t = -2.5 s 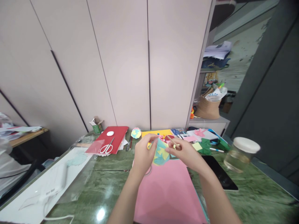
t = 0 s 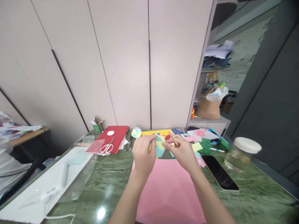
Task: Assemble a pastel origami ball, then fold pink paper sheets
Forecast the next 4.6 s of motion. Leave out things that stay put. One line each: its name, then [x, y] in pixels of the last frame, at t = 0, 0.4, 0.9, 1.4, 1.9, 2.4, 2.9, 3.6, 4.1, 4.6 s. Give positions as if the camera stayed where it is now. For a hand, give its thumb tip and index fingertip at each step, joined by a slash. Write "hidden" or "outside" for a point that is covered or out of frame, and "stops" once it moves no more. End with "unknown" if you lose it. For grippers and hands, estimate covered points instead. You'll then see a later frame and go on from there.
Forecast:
yellow and teal origami ball: [159, 147] [161, 148] [160, 148] [162, 150] [162, 150] [162, 152] [162, 151] [162, 149] [160, 150] [163, 153]
thin wooden stick: [175, 141] [175, 140] [171, 142] [179, 139] [178, 139] [178, 138] [179, 138] [176, 137] [169, 136] [171, 141]
right hand: [164, 143]/[169, 149] [165, 143]/[168, 149] [165, 144]/[166, 148] [167, 144]/[169, 147] [167, 143]/[167, 148] [168, 148]/[172, 149] [167, 145]/[169, 149] [166, 143]/[167, 148] [171, 138]/[167, 141] [171, 141]/[171, 142]

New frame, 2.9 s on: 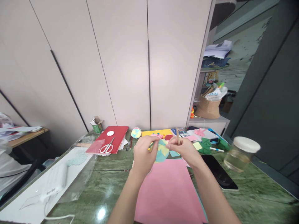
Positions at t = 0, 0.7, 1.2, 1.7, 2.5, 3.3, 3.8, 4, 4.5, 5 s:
yellow and teal origami ball: [161, 151] [161, 149] [159, 150] [162, 153] [167, 157] [167, 157] [169, 157] stops
thin wooden stick: [178, 138] [175, 137] [168, 136] [171, 141] [175, 143] [178, 145] [178, 145] stops
left hand: [156, 141]/[160, 141] [156, 141]/[160, 141] [154, 139]/[156, 137] [157, 141]/[160, 139] [164, 146]/[165, 145] [164, 145]/[166, 145] [165, 146]/[166, 144] [164, 145]/[167, 147] stops
right hand: [166, 145]/[169, 149] [165, 143]/[166, 148] [171, 138]/[166, 141] [170, 141]/[170, 142] [175, 142]/[180, 145] [176, 145]/[183, 146] [178, 144]/[185, 148] [178, 145]/[185, 148] [178, 144]/[185, 148] [175, 147]/[182, 145]

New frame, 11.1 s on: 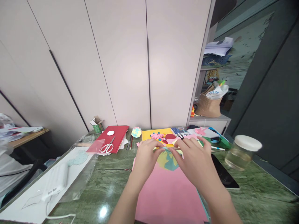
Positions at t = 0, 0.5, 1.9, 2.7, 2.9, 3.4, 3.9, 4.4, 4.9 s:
yellow and teal origami ball: [167, 159] [167, 161] [169, 164] [163, 147] [164, 146] [166, 147] stops
thin wooden stick: [176, 148] [174, 149] [175, 151] [184, 147] [187, 146] [190, 145] stops
left hand: [164, 148]/[164, 149] [164, 149]/[165, 151] [165, 152]/[167, 153] [154, 138]/[151, 139] [156, 140]/[151, 140] [156, 142]/[152, 143] [156, 142]/[152, 142] [155, 141]/[155, 138] [157, 144]/[153, 145]
right hand: [173, 147]/[177, 150] [173, 148]/[177, 151] [173, 150]/[178, 154] [171, 156]/[166, 136] [173, 154]/[167, 136] [174, 154]/[169, 139] [174, 155]/[168, 138] [175, 152]/[171, 137] [175, 153]/[170, 139]

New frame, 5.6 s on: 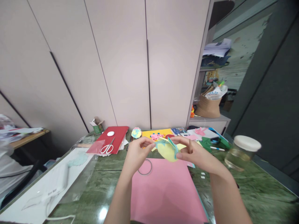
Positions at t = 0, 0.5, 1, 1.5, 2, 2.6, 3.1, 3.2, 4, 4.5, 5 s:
yellow and teal origami ball: [167, 149] [166, 149] [167, 149] [167, 149] [166, 150] [166, 150] [166, 150] [166, 151] [164, 132] [162, 137] [166, 146]
thin wooden stick: [190, 146] [189, 146] [188, 146] [188, 146] [187, 146] [186, 146] [186, 146] [185, 146] [182, 143] [185, 143] [190, 142]
left hand: [155, 145]/[154, 146] [155, 144]/[158, 146] [157, 145]/[154, 145] [157, 145]/[157, 145] [156, 146]/[160, 145] [157, 147]/[162, 144] [157, 147]/[162, 149] [157, 146]/[160, 154] [157, 139]/[160, 132] [152, 139]/[158, 133] [156, 145]/[160, 138]
right hand: [175, 154]/[169, 141] [174, 153]/[169, 141] [174, 153]/[169, 141] [174, 153]/[169, 140] [173, 152]/[168, 140] [173, 152]/[167, 139] [173, 153]/[168, 141] [173, 153]/[168, 141] [171, 137]/[166, 132] [173, 138]/[167, 134] [175, 141]/[178, 145]

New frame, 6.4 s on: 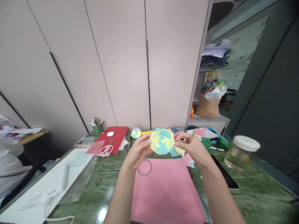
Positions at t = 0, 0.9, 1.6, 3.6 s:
yellow and teal origami ball: [162, 141] [173, 146] [131, 131] [140, 136]
thin wooden stick: [191, 141] [199, 139] [201, 138] hidden
left hand: [153, 141]/[157, 137] [164, 144]/[168, 140] [130, 130]/[132, 130] [151, 176]/[150, 173]
right hand: [174, 143]/[177, 144] [184, 148]/[187, 144] [187, 136]/[186, 138] unknown

